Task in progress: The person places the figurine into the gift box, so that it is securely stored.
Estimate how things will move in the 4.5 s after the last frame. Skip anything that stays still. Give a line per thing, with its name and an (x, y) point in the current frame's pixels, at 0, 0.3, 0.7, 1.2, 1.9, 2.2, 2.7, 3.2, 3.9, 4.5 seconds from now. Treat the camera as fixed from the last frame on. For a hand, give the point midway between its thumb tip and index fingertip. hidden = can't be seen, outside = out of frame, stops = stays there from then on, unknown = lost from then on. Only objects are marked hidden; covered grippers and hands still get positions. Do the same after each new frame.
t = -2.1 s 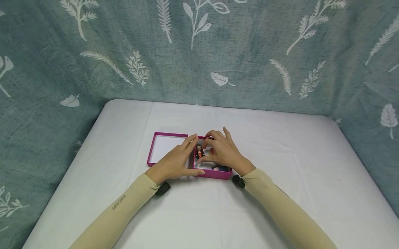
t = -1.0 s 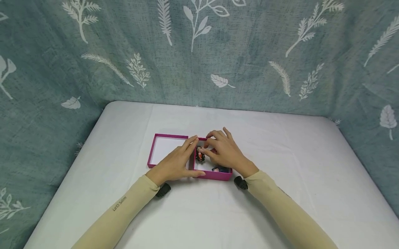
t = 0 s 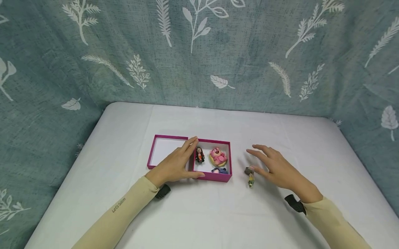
yellow-green figurine with gray hair: (250, 176) (250, 176) (250, 176) (250, 176) (250, 175) (249, 175) (249, 174) (249, 173) (252, 168) (240, 155)
right hand: (252, 159) (253, 164) (252, 169) (250, 174) (251, 174) (250, 174) (251, 171) (252, 170) (254, 165) (242, 154)

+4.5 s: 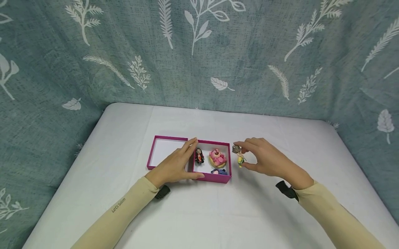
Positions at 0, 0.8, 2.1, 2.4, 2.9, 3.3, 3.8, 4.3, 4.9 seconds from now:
yellow-green figurine with gray hair: (239, 156) (210, 160) (203, 168) stops
right hand: (241, 155) (212, 158) (208, 165) (207, 165) (206, 167) (206, 167) (207, 166) stops

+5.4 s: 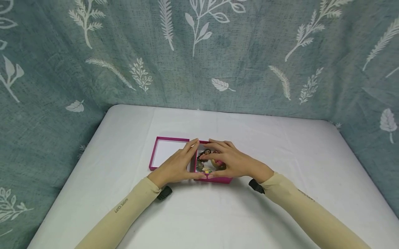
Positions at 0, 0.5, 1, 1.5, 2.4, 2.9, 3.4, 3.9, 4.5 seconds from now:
magenta gift box lid: (169, 154) (169, 154) (169, 154) (169, 154) (169, 154) (170, 154) (173, 143) (192, 144) (205, 140)
left hand: (207, 157) (202, 153) (171, 147) (153, 153) (162, 160) (162, 160) (165, 149) (182, 148) (193, 143)
right hand: (210, 166) (206, 159) (186, 162) (187, 161) (190, 163) (190, 164) (193, 152) (212, 152) (225, 147)

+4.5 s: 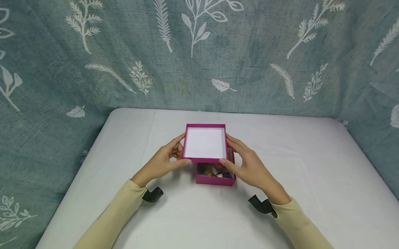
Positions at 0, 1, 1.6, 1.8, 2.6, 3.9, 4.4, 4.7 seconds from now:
magenta gift box lid: (205, 143) (216, 135) (217, 132) (218, 131) (217, 137) (218, 151) (216, 157) (217, 159)
left hand: (194, 146) (202, 143) (203, 141) (204, 142) (200, 141) (207, 154) (207, 162) (208, 164)
right hand: (227, 149) (238, 143) (240, 138) (241, 138) (242, 143) (237, 160) (235, 165) (236, 167)

